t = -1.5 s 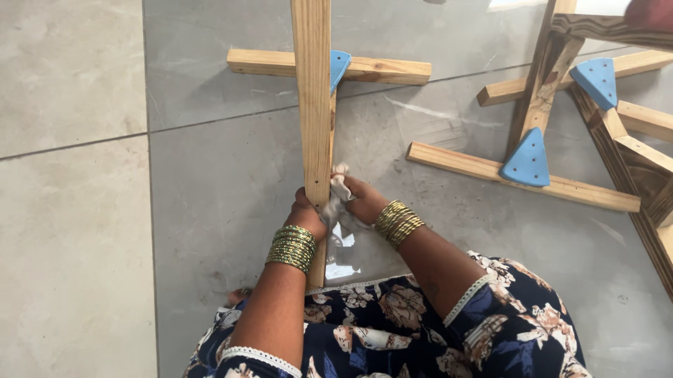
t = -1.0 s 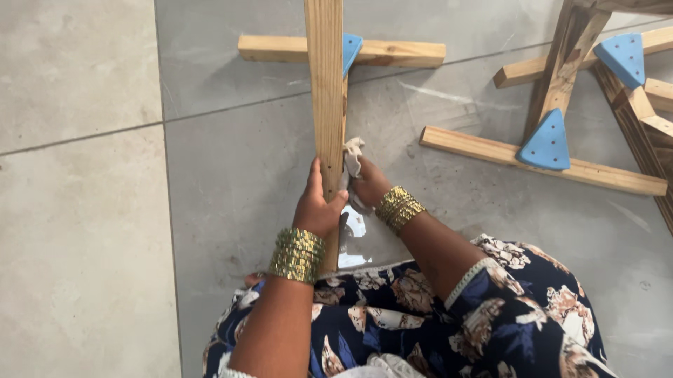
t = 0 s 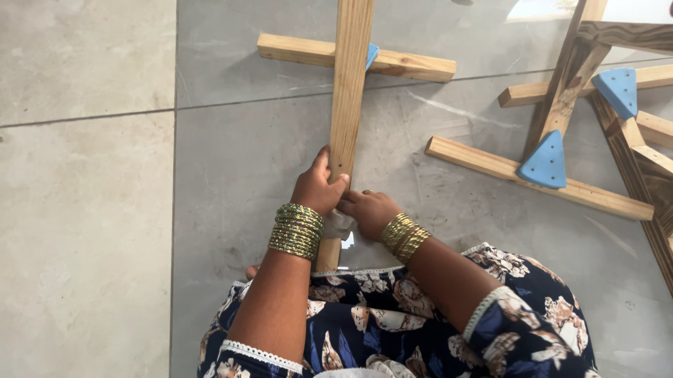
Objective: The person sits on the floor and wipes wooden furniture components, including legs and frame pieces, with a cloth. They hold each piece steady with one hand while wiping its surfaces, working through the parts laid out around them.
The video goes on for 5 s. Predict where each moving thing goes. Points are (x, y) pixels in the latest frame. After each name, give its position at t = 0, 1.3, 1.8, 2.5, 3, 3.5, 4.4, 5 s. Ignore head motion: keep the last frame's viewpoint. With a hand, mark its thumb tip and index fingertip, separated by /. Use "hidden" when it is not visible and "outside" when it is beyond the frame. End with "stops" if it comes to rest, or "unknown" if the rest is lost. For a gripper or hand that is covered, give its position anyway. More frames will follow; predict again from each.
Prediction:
wooden frame with blue triangle and green handlebar: (349, 84) (350, 62) (346, 63) (342, 72) (339, 65) (360, 76) (379, 83) (379, 84)
beige wiping cloth: (338, 222) outside (365, 123) (355, 168) (349, 173) (345, 172) (356, 173) (348, 182)
left hand: (344, 175)/(322, 145) (344, 171)/(330, 168) (338, 170)/(329, 165) (351, 195)/(315, 149) (344, 179)/(316, 137) (324, 185)/(315, 139) (326, 191)/(321, 146) (328, 188)/(321, 147)
right hand: (360, 221)/(339, 206) outside (349, 132)/(356, 123) (350, 178)/(349, 162) (347, 188)/(346, 175) (361, 184)/(345, 162) (373, 174)/(366, 145) (351, 202)/(343, 171)

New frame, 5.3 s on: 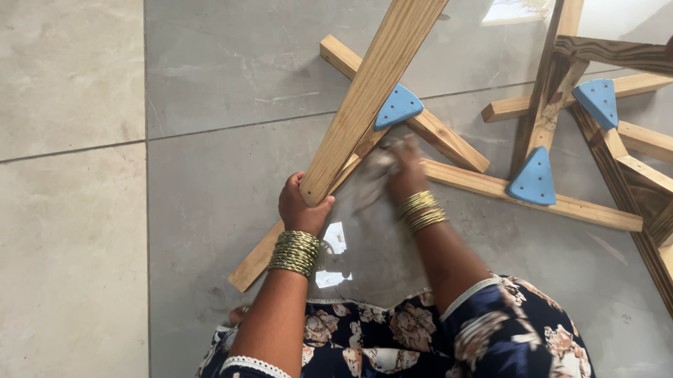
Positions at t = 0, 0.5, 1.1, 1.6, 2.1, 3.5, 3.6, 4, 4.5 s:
wooden frame with blue triangle and green handlebar: (363, 105) (361, 102) (376, 100) (415, 109) (425, 110) (391, 110) (387, 107) (386, 102) (395, 111)
beige wiping cloth: (379, 168) (430, 143) (466, 183) (460, 198) (437, 171) (355, 176) (352, 174) (356, 166) (425, 147)
left hand: (331, 198)/(302, 174) (331, 199)/(306, 181) (326, 202)/(306, 178) (331, 205)/(310, 179) (330, 211)/(312, 184) (298, 203)/(285, 169) (297, 202)/(284, 168) (317, 184)/(286, 149) (325, 186)/(282, 150)
right hand: (397, 163)/(391, 142) (445, 149)/(456, 137) (467, 201)/(487, 173) (467, 220)/(476, 202) (458, 174)/(467, 151) (369, 187)/(356, 160) (365, 186)/(354, 158) (369, 187)/(352, 173) (418, 164)/(415, 137)

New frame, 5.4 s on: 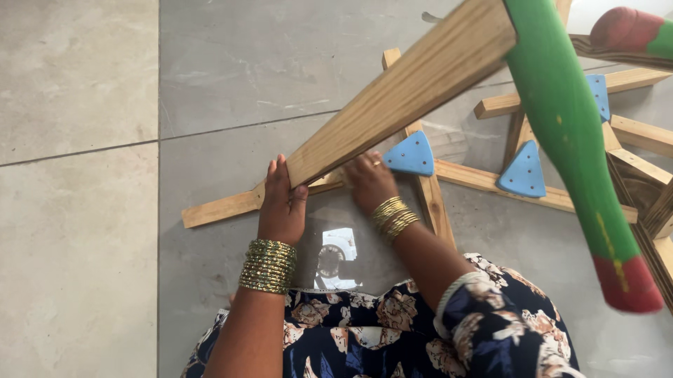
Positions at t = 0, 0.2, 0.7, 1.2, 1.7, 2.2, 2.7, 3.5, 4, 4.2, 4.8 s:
wooden frame with blue triangle and green handlebar: (384, 108) (377, 96) (376, 93) (369, 81) (384, 93) (393, 96) (390, 95) (395, 96) (399, 96) (391, 94) (396, 97)
beige wiping cloth: (348, 173) (327, 182) (422, 142) (315, 189) (346, 178) (334, 179) (352, 177) (341, 182) (335, 185) (332, 186) (384, 157)
left hand: (305, 187)/(281, 157) (302, 180)/(279, 149) (304, 179)/(283, 148) (299, 175)/(281, 143) (307, 179)/(287, 146) (310, 182)/(291, 147) stops
right hand: (353, 180)/(349, 163) (327, 179)/(321, 162) (468, 105)/(437, 93) (318, 195)/(313, 169) (355, 179)/(351, 158) (319, 201)/(308, 180) (352, 205)/(347, 178) (349, 204)/(339, 190) (307, 224)/(305, 217) (346, 208)/(333, 195) (356, 178)/(353, 160)

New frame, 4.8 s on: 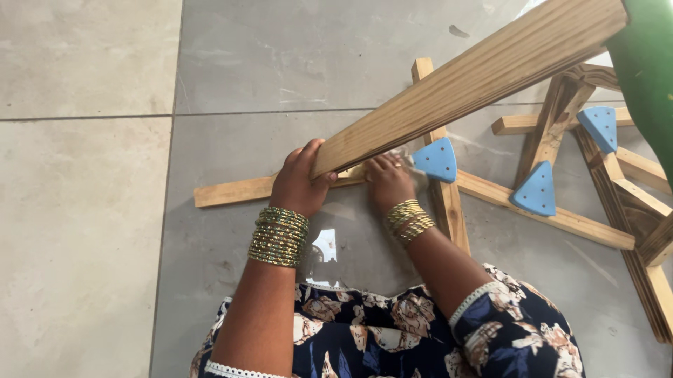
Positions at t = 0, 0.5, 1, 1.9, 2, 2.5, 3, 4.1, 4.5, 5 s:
wooden frame with blue triangle and green handlebar: (431, 103) (441, 112) (430, 110) (354, 91) (353, 92) (358, 90) (362, 92) (359, 86) (356, 89) (362, 91)
beige wiping cloth: (400, 161) (341, 195) (393, 191) (374, 197) (375, 197) (358, 189) (359, 186) (386, 236) (376, 217) hidden
left hand: (334, 176)/(320, 138) (333, 182)/(319, 143) (340, 182)/(318, 141) (279, 151)/(264, 128) (280, 153)/(265, 128) (290, 155)/(263, 120) (293, 156)/(257, 121) (302, 148)/(265, 121) stops
right hand: (370, 179)/(368, 161) (334, 166)/(326, 157) (399, 165)/(387, 160) (383, 182)/(398, 163) (386, 182)/(398, 162) (356, 189)/(349, 174) (363, 182)/(354, 164) (404, 255)/(390, 236) (383, 206)/(375, 194) (371, 242)/(376, 241)

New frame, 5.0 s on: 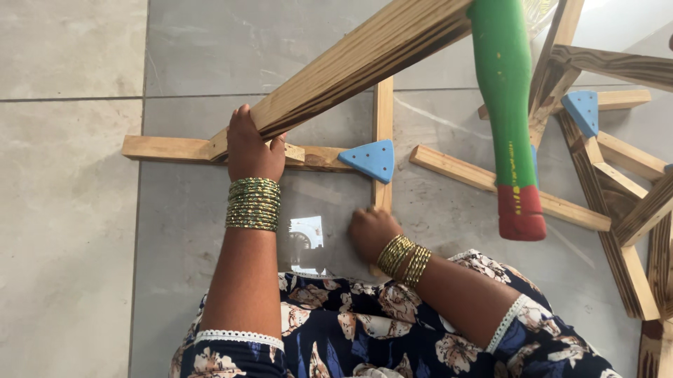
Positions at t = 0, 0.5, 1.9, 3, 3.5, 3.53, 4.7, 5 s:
wooden frame with blue triangle and green handlebar: (347, 71) (345, 72) (323, 81) (355, 106) (376, 111) (376, 112) (387, 107) (386, 101)
beige wiping cloth: hidden hidden (349, 156) hidden (370, 76) (370, 77) (358, 133) (354, 149)
left hand: (284, 133)/(244, 105) (281, 136)/(243, 107) (378, 259)/(384, 223) (385, 247)/(375, 213) (385, 262)/(385, 224) (385, 259)/(385, 221) (389, 260)/(389, 220) (392, 246)/(389, 213)
right hand: (358, 229)/(363, 228) (356, 238)/(364, 233) (360, 173)/(356, 151) (380, 131)/(367, 127) (369, 94)/(369, 86) (367, 100)/(367, 91) (355, 112)/(355, 99) (363, 159)/(358, 141)

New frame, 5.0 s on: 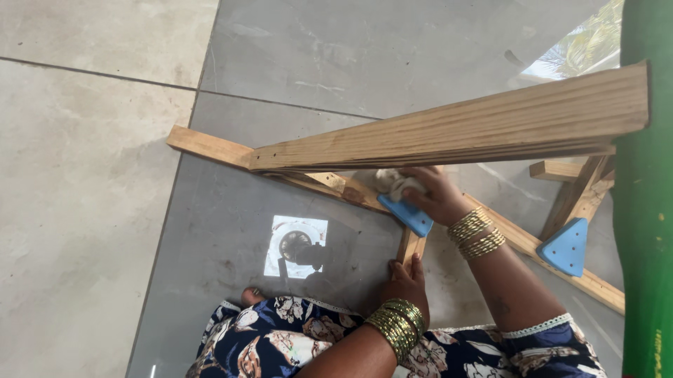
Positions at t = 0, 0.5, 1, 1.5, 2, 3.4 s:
wooden frame with blue triangle and green handlebar: (433, 136) (434, 134) (434, 131) (431, 127) (428, 124) (389, 106)
beige wiping cloth: (394, 183) (332, 178) (379, 181) (412, 173) (359, 190) (411, 224)
left hand: (409, 286)/(413, 250) (423, 284)/(406, 260) (411, 299)/(416, 256) (414, 302)/(413, 250) (418, 292)/(396, 261) (409, 294)/(394, 235)
right hand: (402, 195)/(400, 175) (328, 165)/(326, 160) (389, 178)/(380, 169) (414, 183)/(421, 171) (359, 216)/(355, 196) (396, 242)/(415, 240)

